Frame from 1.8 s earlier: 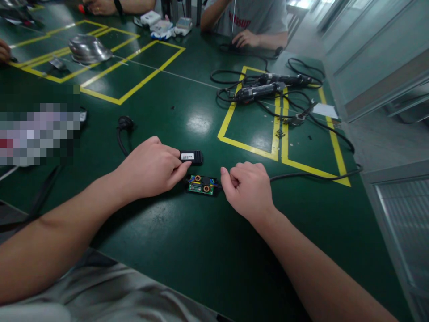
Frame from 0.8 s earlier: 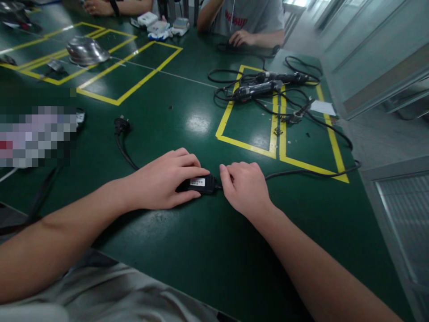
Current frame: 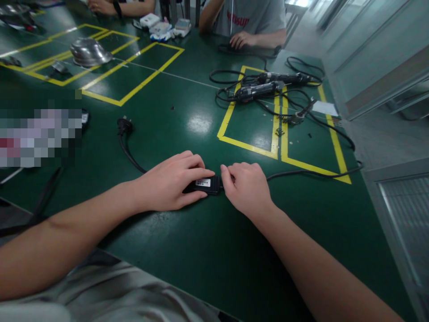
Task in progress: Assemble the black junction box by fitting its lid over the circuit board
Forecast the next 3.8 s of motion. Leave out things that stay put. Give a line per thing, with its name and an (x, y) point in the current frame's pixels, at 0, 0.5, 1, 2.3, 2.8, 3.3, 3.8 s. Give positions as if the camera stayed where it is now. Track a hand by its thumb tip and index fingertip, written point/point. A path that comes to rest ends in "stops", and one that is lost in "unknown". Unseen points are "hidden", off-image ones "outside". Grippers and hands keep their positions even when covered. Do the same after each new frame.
black junction box lid with white label: (203, 183) (203, 184) (188, 159) (195, 161) (204, 183) stops
left hand: (204, 194)/(213, 178) (205, 193)/(214, 178) (191, 165)/(195, 150) (197, 169)/(201, 154) (201, 193)/(213, 175) stops

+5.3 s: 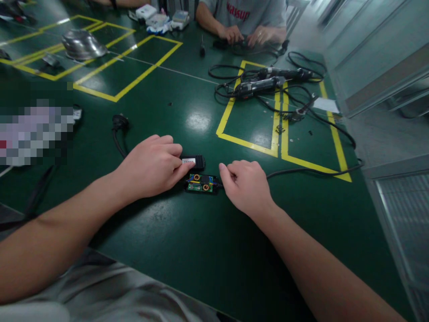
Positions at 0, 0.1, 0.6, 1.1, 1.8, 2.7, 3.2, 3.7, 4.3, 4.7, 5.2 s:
black junction box lid with white label: (190, 162) (190, 162) (190, 163) (204, 176) (205, 183) (204, 183) (205, 183) (205, 183) (202, 184) stops
left hand: (192, 164)/(172, 174) (192, 163)/(171, 175) (192, 168)/(191, 158) (204, 183)/(209, 164) (204, 192)/(209, 175) (202, 194)/(206, 177) (202, 195)/(206, 176) (189, 197)/(195, 177) (193, 194)/(195, 181) (193, 194)/(194, 181) (196, 189)/(196, 178)

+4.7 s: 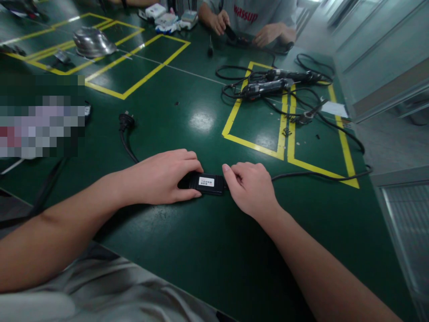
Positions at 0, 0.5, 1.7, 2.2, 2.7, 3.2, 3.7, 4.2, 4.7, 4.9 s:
black junction box lid with white label: (206, 183) (207, 180) (196, 153) stops
left hand: (197, 194)/(198, 180) (200, 189)/(200, 178) (196, 169)/(177, 176) (196, 171)/(177, 179) (196, 172)/(179, 180) (197, 173)/(180, 181) (197, 173)/(180, 181) (197, 174)/(181, 181) (205, 195)/(211, 176) (203, 195)/(213, 175)

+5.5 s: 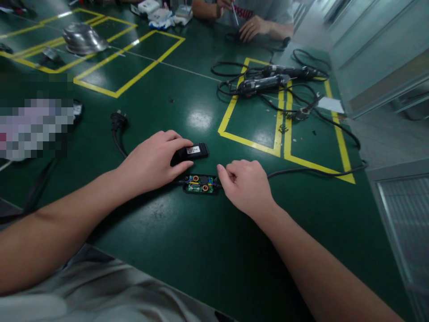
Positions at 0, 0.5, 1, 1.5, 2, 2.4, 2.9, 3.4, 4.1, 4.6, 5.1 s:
black junction box lid with white label: (193, 152) (196, 151) (201, 182) (199, 166) (193, 156) (193, 156) (193, 157) (205, 181) stops
left hand: (190, 163)/(191, 146) (194, 159)/(200, 151) (196, 189)/(209, 183) (201, 172)/(204, 162) (197, 167)/(180, 174) (198, 165)/(177, 176) (195, 164)/(196, 155) (200, 187)/(211, 174) (197, 194)/(209, 181) stops
right hand: (219, 167)/(227, 187) (223, 163)/(225, 183) (225, 161)/(224, 182) (221, 165)/(224, 185) (218, 167)/(224, 186) (224, 164)/(230, 187) (219, 169)/(226, 188) stops

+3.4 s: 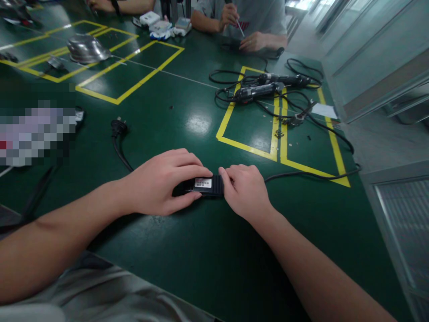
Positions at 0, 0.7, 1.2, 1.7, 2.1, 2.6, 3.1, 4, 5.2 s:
left hand: (199, 191)/(210, 178) (196, 198)/(208, 185) (197, 196)/(207, 184) (197, 196)/(207, 183) (197, 197)/(208, 183) (194, 198)/(206, 181) (195, 198)/(206, 181) (194, 199)/(202, 181) (198, 196)/(204, 178)

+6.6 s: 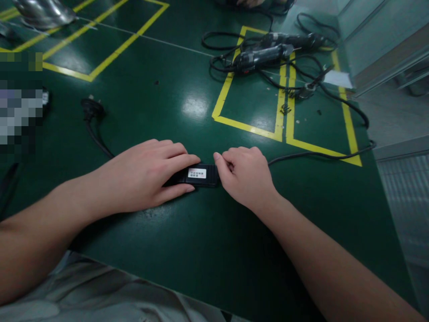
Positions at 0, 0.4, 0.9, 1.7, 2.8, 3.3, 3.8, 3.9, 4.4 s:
black junction box lid with white label: (197, 175) (197, 174) (196, 175) (186, 148) (187, 148) (187, 149) (196, 170) (197, 175) (196, 176)
left hand: (191, 187)/(197, 166) (190, 187)/(196, 165) (189, 186)/(192, 171) (182, 154)/(190, 140) (187, 161)/(168, 168) (185, 155)/(185, 146) (191, 179)/(206, 158) (192, 184)/(206, 169) (192, 185)/(203, 171)
right hand: (214, 155)/(221, 176) (214, 155)/(221, 176) (214, 155)/(224, 176) (215, 156)/(222, 177) (213, 157)/(226, 180) (212, 158)/(226, 179) (225, 146)/(228, 171) (224, 147)/(226, 172) (215, 156)/(222, 176)

